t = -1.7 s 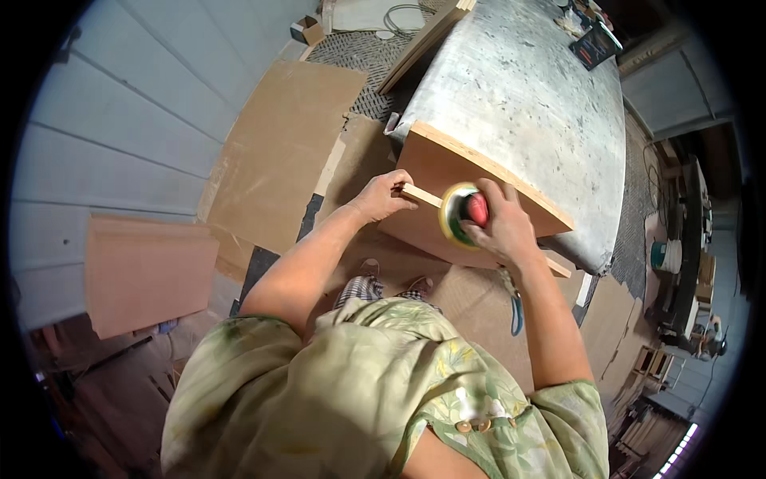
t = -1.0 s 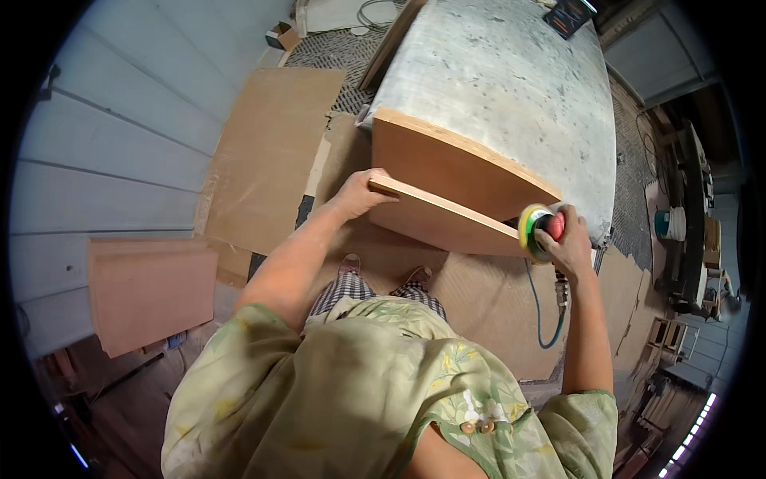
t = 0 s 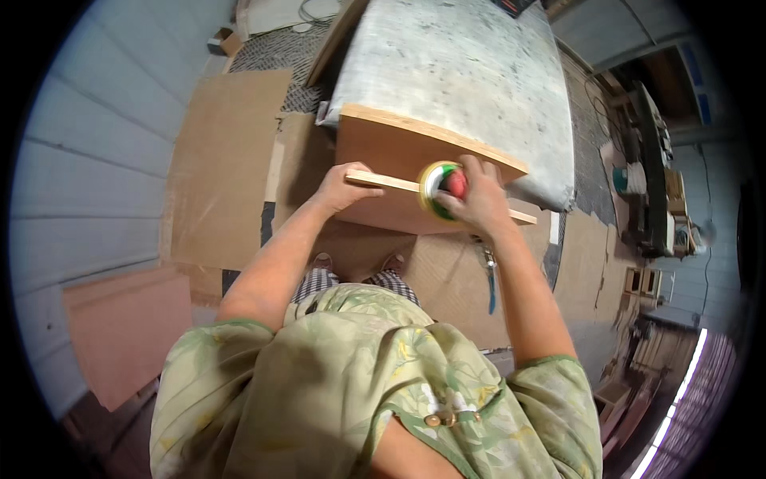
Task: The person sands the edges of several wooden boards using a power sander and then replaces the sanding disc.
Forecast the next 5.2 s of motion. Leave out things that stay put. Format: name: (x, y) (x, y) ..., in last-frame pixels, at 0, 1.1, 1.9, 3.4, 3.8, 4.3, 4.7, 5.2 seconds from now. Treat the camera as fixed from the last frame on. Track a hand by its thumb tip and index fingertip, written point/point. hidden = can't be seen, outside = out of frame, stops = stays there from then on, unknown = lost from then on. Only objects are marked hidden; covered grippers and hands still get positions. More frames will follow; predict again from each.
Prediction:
red and yellow pneumatic sander: (445, 188) (437, 190) (479, 198) (508, 210) (405, 198) (536, 250) (493, 161) (362, 148)
plywood board: (409, 210) (386, 206) (407, 208) (408, 211) (466, 226) (405, 266) stops
plywood board: (413, 148) (413, 148) (413, 148) (413, 148) (413, 148) (413, 148) (407, 169) (408, 194)
left hand: (380, 193)/(375, 182) (372, 200)/(370, 186) (369, 195)/(367, 183) (367, 200)/(366, 186) (370, 203)/(367, 188) (319, 268)/(336, 225) (355, 152)/(359, 118) (345, 158)/(345, 141)
right hand: (442, 200)/(455, 161) (449, 208)/(462, 173) (480, 210)/(500, 181) (513, 219)/(533, 195) (421, 222)/(422, 180) (536, 256)/(552, 225) (491, 161)/(502, 135) (372, 158)/(372, 123)

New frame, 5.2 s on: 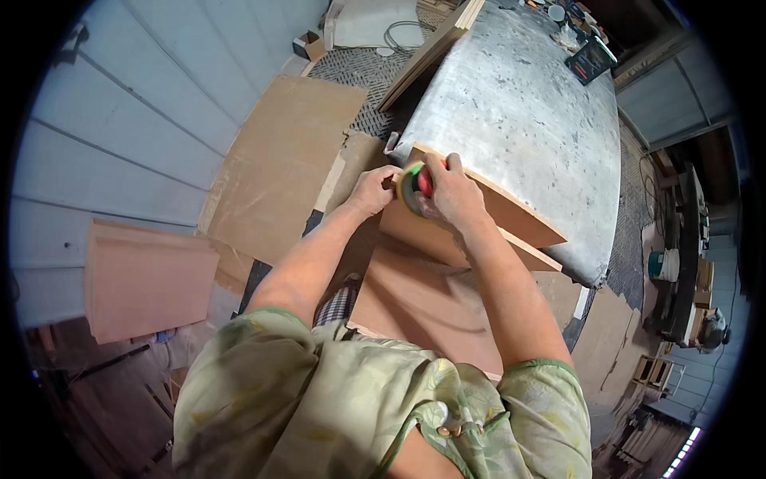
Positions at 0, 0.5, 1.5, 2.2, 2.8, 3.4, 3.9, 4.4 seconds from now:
red and yellow pneumatic sander: (418, 186) (424, 197) (485, 234) (499, 242) (499, 243) (549, 264) (559, 277) (491, 238)
plywood board: (449, 237) (441, 238) (447, 236) (449, 236) (467, 243) (482, 244) (487, 244) (469, 238)
left hand: (399, 191)/(402, 174) (403, 196)/(410, 186) (419, 213)/(412, 201) (426, 220)/(415, 206) (455, 236)/(444, 221) (455, 236)/(444, 222) (454, 234)/(441, 219) (446, 236)/(435, 221)
right hand: (425, 196)/(431, 164) (426, 210)/(429, 175) (482, 242)/(496, 209) (494, 249)/(512, 220) (501, 255)/(521, 225) (540, 267)/(559, 247) (552, 280)/(573, 264) (499, 257)/(518, 227)

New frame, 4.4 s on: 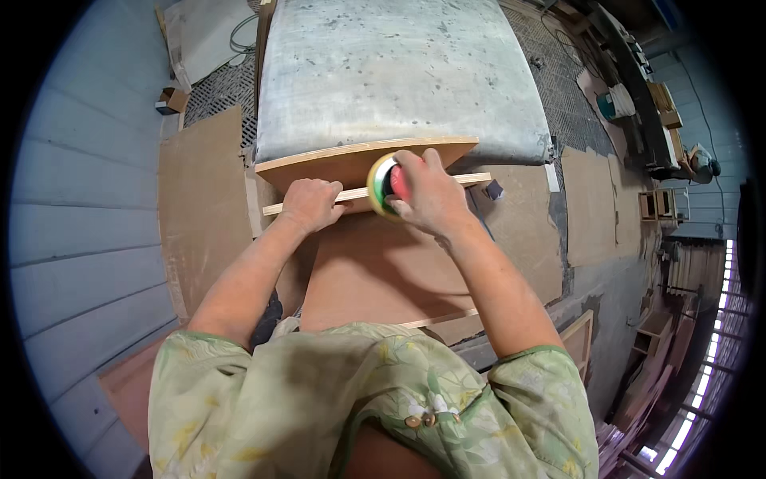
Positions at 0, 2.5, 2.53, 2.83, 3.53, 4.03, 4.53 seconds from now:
red and yellow pneumatic sander: (390, 184) (356, 154) (347, 158) (358, 156) (430, 154) (430, 150) (399, 151)
plywood board: (363, 201) (380, 264) stops
plywood board: (357, 164) (341, 186) (335, 189) (337, 185) (366, 177) (366, 178) (360, 179)
left hand: (349, 206)/(332, 199) (304, 177)/(287, 165) (309, 179)/(289, 169) (305, 176)/(286, 169) (339, 172)/(321, 163) (337, 174)/(319, 165) (331, 174)/(310, 168)
right hand: (410, 199)/(413, 157) (362, 162)/(359, 126) (352, 164)/(349, 129) (360, 161)/(358, 126) (428, 160)/(436, 125) (427, 157)/(437, 122) (401, 157)/(409, 123)

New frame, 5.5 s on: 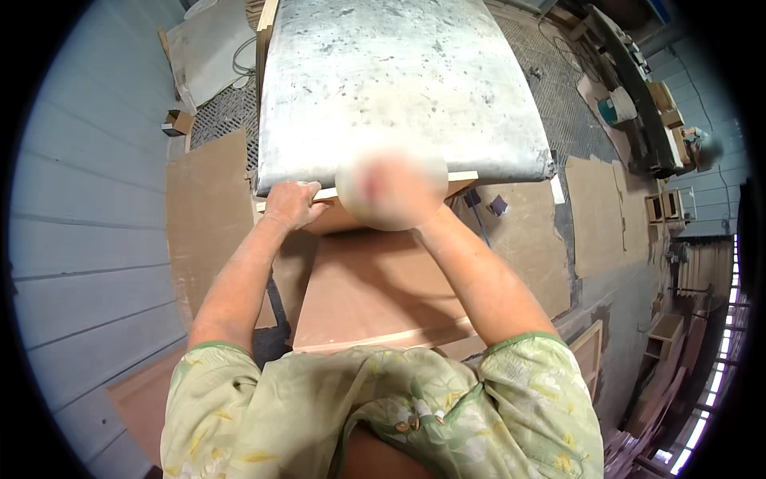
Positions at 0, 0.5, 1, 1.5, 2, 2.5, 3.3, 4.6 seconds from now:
red and yellow pneumatic sander: (371, 189) (470, 171) (446, 176) (482, 133) (458, 99) (458, 99) (458, 99) hidden
plywood board: (401, 345) (401, 345) (401, 345) (401, 345) (392, 324) hidden hidden hidden
plywood board: (381, 287) (381, 287) (381, 287) (381, 287) (388, 317) hidden hidden hidden
plywood board: (339, 213) (370, 207) (382, 205) (384, 244) (365, 280) (361, 296) (336, 316) (350, 200)
left hand: (330, 204)/(310, 198) (324, 205)/(303, 201) (330, 206)/(310, 197) (337, 279)/(319, 260) (277, 291)/(291, 306) (323, 304)/(327, 313) (296, 337)/(305, 344) (257, 242)/(257, 223)
right hand: (376, 201)/(372, 165) (462, 180)/(475, 147) (438, 190)/(440, 156) (489, 141)/(492, 109) (466, 199)/(465, 181) (448, 279)/(449, 291) (387, 271)/(404, 274) (466, 197)/(454, 185)

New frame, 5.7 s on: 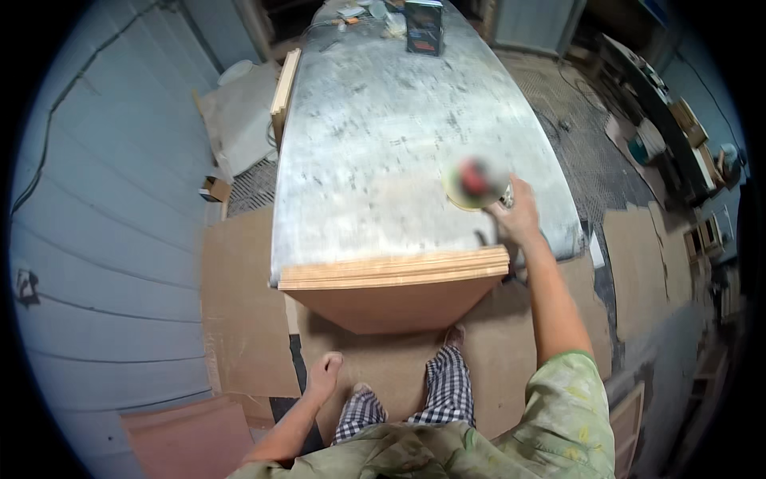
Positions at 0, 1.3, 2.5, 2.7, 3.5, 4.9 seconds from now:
red and yellow pneumatic sander: (474, 183) (565, 182) (493, 161) (493, 164) (490, 161) (497, 153)
worn gray sanding disc: hidden (600, 107) (479, 4) stops
pale blue-white sanding disc: hidden hidden (436, 52) (434, 54) (418, 33) (457, 19)
black cardboard box of sanding discs: (424, 29) (424, 29) (462, 47) (457, 51) (465, 48) (465, 48)
left hand: (338, 359)/(340, 360) (584, 123)/(576, 135) (440, 50)/(420, 54) (446, 59)/(426, 65) (411, 33)/(405, 36) (445, 10)/(428, 9)
right hand: (490, 202)/(507, 174) (534, 167)/(526, 165) (497, 156)/(487, 156) (495, 159)/(487, 159) (488, 152)/(483, 157) (494, 143)/(488, 151)

